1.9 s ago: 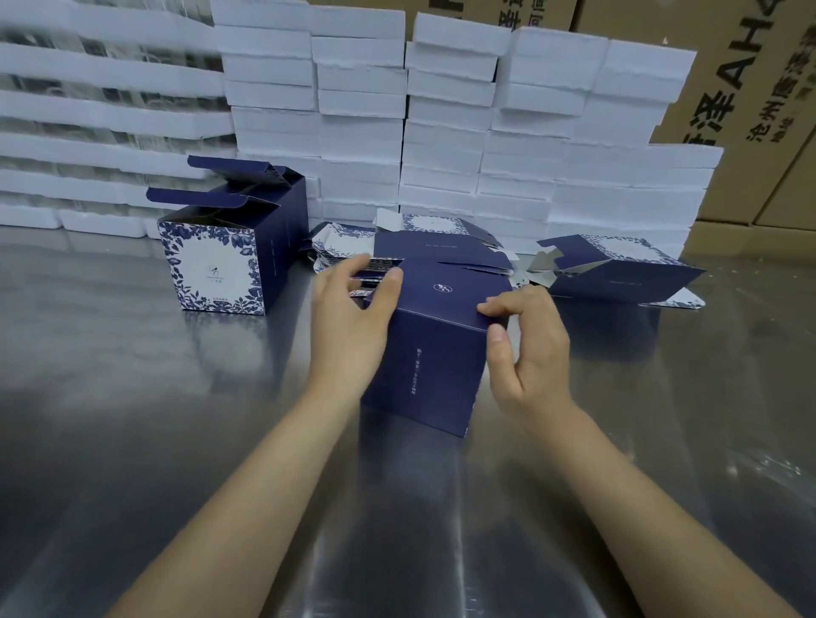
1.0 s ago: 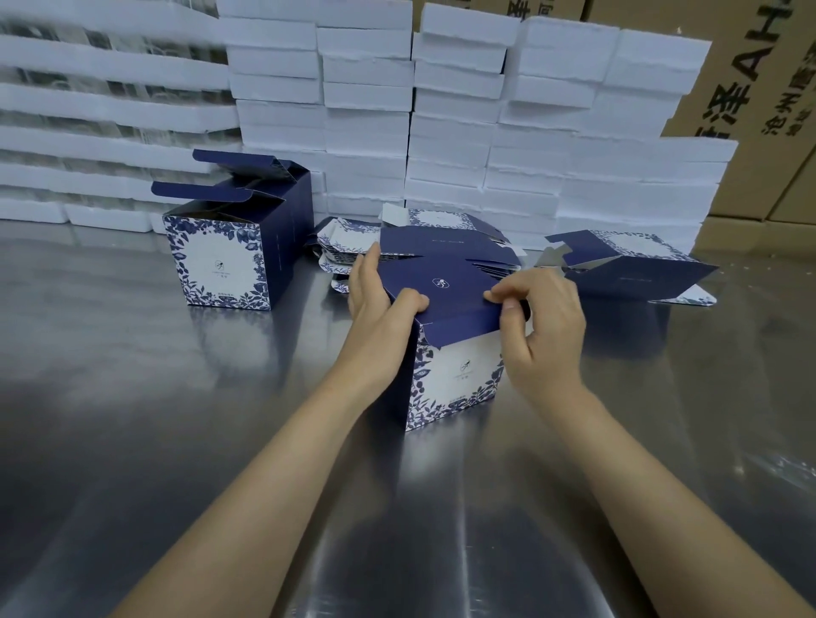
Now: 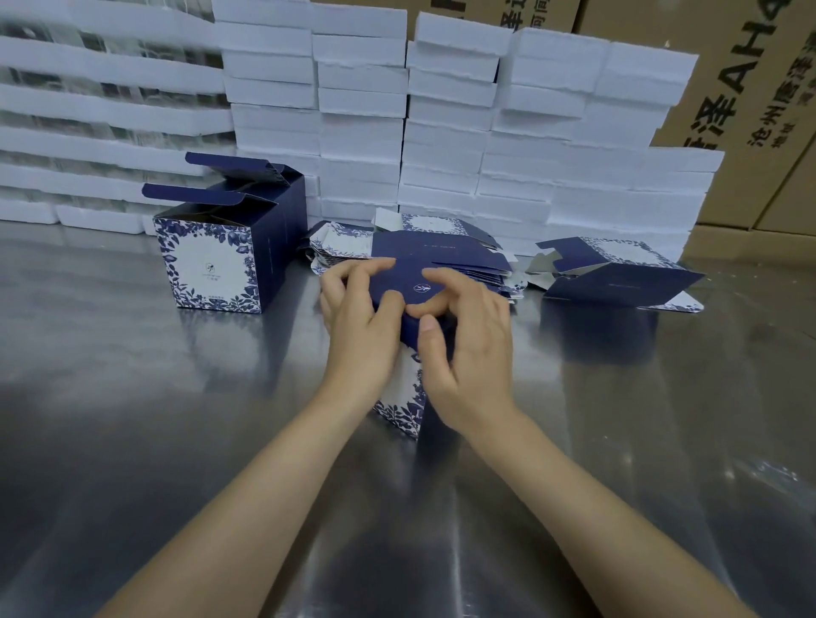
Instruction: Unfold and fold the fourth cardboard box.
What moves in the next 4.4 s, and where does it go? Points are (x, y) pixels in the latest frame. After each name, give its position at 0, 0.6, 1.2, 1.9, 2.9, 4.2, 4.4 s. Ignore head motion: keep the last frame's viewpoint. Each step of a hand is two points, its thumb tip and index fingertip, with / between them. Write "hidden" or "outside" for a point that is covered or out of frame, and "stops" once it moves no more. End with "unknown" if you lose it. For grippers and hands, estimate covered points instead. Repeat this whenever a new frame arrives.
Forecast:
navy floral cardboard box: (418, 347) (425, 346) (425, 341) (434, 342) (409, 310) stops
left hand: (387, 294)/(398, 258) (387, 295)/(404, 263) (409, 290)/(405, 276) (407, 293)/(390, 251) (386, 282)/(362, 269) (412, 317)/(367, 282) (403, 311)/(385, 290)
right hand: (428, 310)/(422, 270) (510, 287)/(497, 265) (471, 315)/(458, 291) (503, 293)/(489, 277) (476, 360)/(477, 295) (456, 315)/(453, 301) (446, 320)/(452, 302)

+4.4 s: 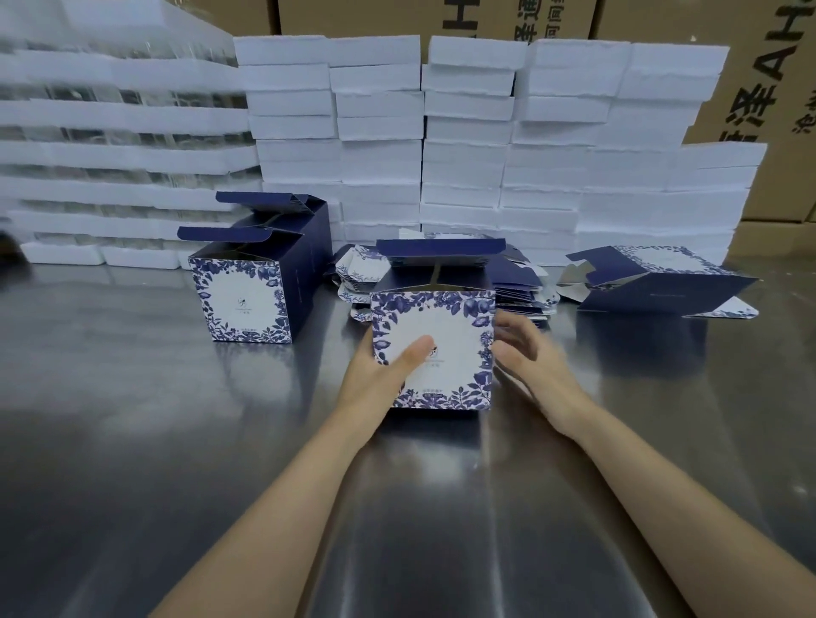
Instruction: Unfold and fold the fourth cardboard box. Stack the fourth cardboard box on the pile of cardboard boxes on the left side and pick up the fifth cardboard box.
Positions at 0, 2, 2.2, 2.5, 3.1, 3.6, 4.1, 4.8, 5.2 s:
navy floral cardboard box: (433, 334) (274, 158) stops
navy floral cardboard box: (491, 261) (491, 261) (491, 261) (491, 261) (439, 276) (570, 255) (438, 376) (437, 398) (451, 363)

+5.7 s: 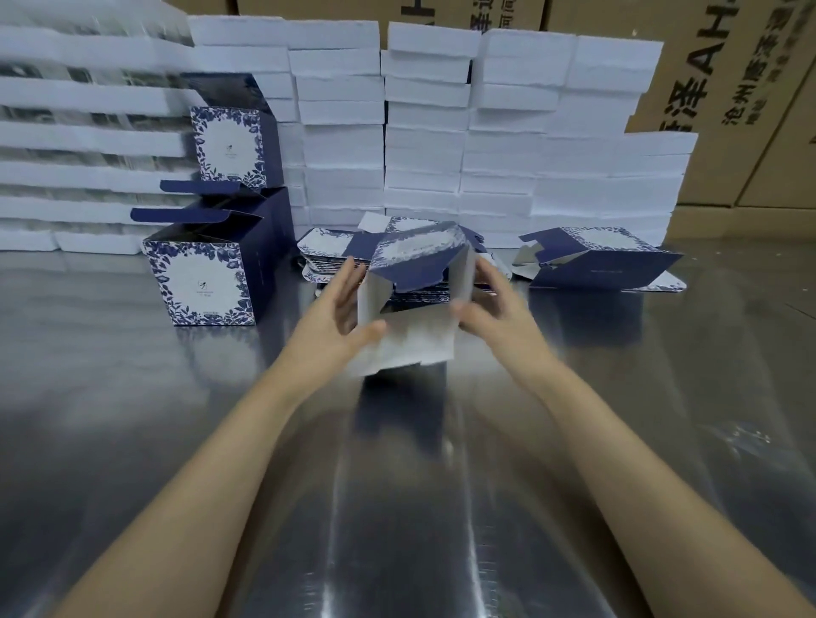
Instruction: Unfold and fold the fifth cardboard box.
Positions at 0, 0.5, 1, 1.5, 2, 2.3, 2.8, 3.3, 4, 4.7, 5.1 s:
navy floral cardboard box: (414, 291) (410, 287) (397, 284) (406, 290) (419, 302) (427, 313) (449, 314) (455, 313) (454, 306) (444, 256) (440, 296)
left hand: (390, 322)/(360, 257) (324, 275)/(348, 287) (305, 269)/(331, 280) (365, 298)/(375, 288) (385, 322)/(362, 265) (407, 372)/(410, 285) (420, 373)/(424, 291) (425, 369)/(422, 285) (426, 350)/(413, 285) (432, 332)/(381, 249) (327, 330)/(356, 286)
right hand: (449, 304)/(458, 256) (493, 290)/(494, 278) (442, 318)/(464, 250) (452, 307)/(471, 251) (491, 293)/(452, 259) (511, 290)/(456, 273) (479, 302)/(492, 271) (465, 301)/(480, 276) (464, 311)/(476, 274) (541, 253)/(494, 254) (510, 321)/(501, 299)

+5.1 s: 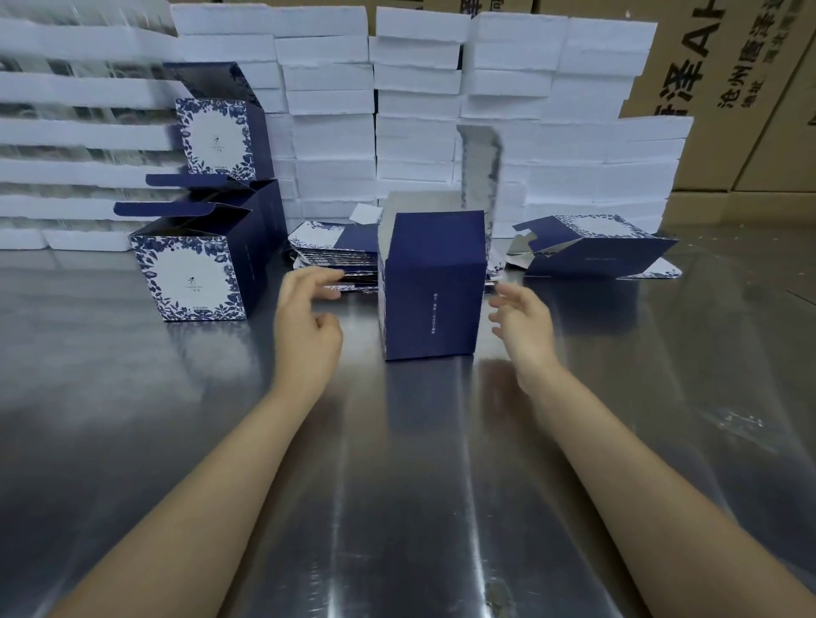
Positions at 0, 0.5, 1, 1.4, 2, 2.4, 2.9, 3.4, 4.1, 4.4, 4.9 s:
navy floral cardboard box: (431, 287) (441, 288) (417, 268) (424, 272) (413, 271) (419, 285) (412, 285) (415, 286) (404, 297) (418, 299) (406, 303)
left hand: (316, 322)/(343, 277) (351, 299)/(362, 279) (408, 326)/(358, 258) (339, 277)/(374, 287) (303, 267)/(324, 272) (331, 282)/(339, 254) (366, 283)/(371, 292) (356, 304)/(357, 249) (335, 269)/(345, 290) (343, 276)/(348, 261) (347, 251)/(336, 300)
right hand: (501, 310)/(493, 288) (513, 292)/(509, 280) (448, 269)/(457, 251) (495, 261)/(485, 267) (517, 272)/(509, 239) (472, 267)/(498, 244) (464, 284)/(477, 311) (462, 298)/(490, 334) (454, 289)/(491, 318) (467, 264)/(504, 302) (465, 239)/(473, 266)

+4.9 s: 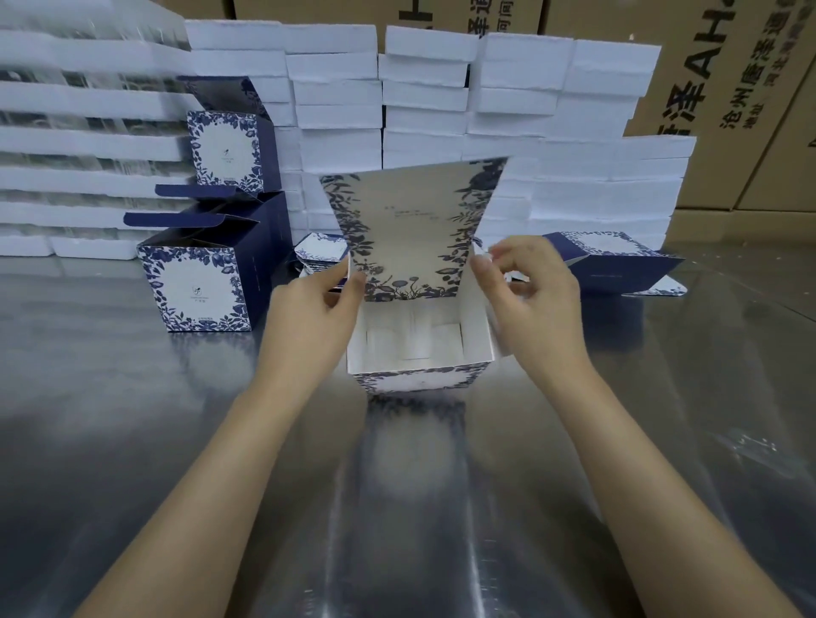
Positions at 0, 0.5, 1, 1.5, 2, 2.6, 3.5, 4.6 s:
navy floral cardboard box: (416, 319) (417, 321) (421, 343) (402, 355) (416, 355) (424, 358) (404, 358) (428, 344)
left hand: (357, 265)/(345, 314) (314, 257)/(326, 259) (404, 290)/(388, 326) (353, 318)/(358, 248) (417, 335)/(383, 260) (411, 291)/(408, 284) (395, 282)/(397, 284) (382, 290)/(378, 298)
right hand: (477, 256)/(483, 283) (511, 269)/(495, 264) (466, 281)/(438, 316) (456, 296)/(480, 237) (471, 281)/(435, 284) (442, 286)/(436, 284) (427, 290)/(423, 290) (476, 290)/(456, 280)

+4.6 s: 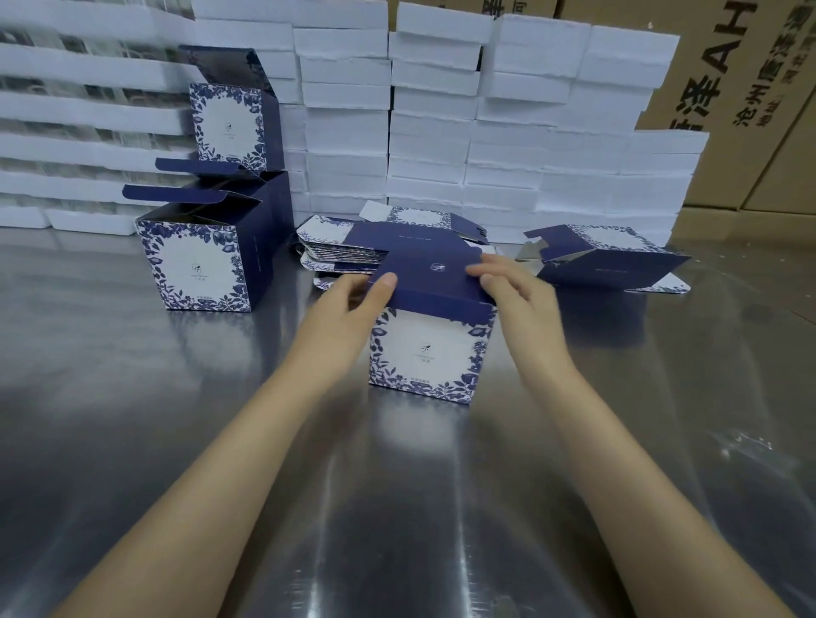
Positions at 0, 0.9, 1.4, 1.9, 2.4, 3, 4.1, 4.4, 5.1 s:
navy floral cardboard box: (431, 331) (384, 327) (403, 335) (419, 334) (415, 319) (448, 329) (407, 329) (413, 328) (422, 330)
left hand: (387, 274)/(382, 283) (344, 251)/(320, 250) (384, 280)/(352, 247) (386, 279)/(351, 243) (384, 266)/(358, 259) (418, 272)/(377, 248) (388, 280)/(362, 236) (391, 280)/(363, 237) (399, 287)/(408, 284)
right hand: (482, 278)/(463, 268) (391, 293)/(401, 289) (428, 281)/(419, 306) (479, 266)/(463, 286) (402, 295)/(401, 307) (505, 270)/(505, 294) (417, 293)/(416, 311) (452, 282)/(457, 300) (466, 296)/(466, 293)

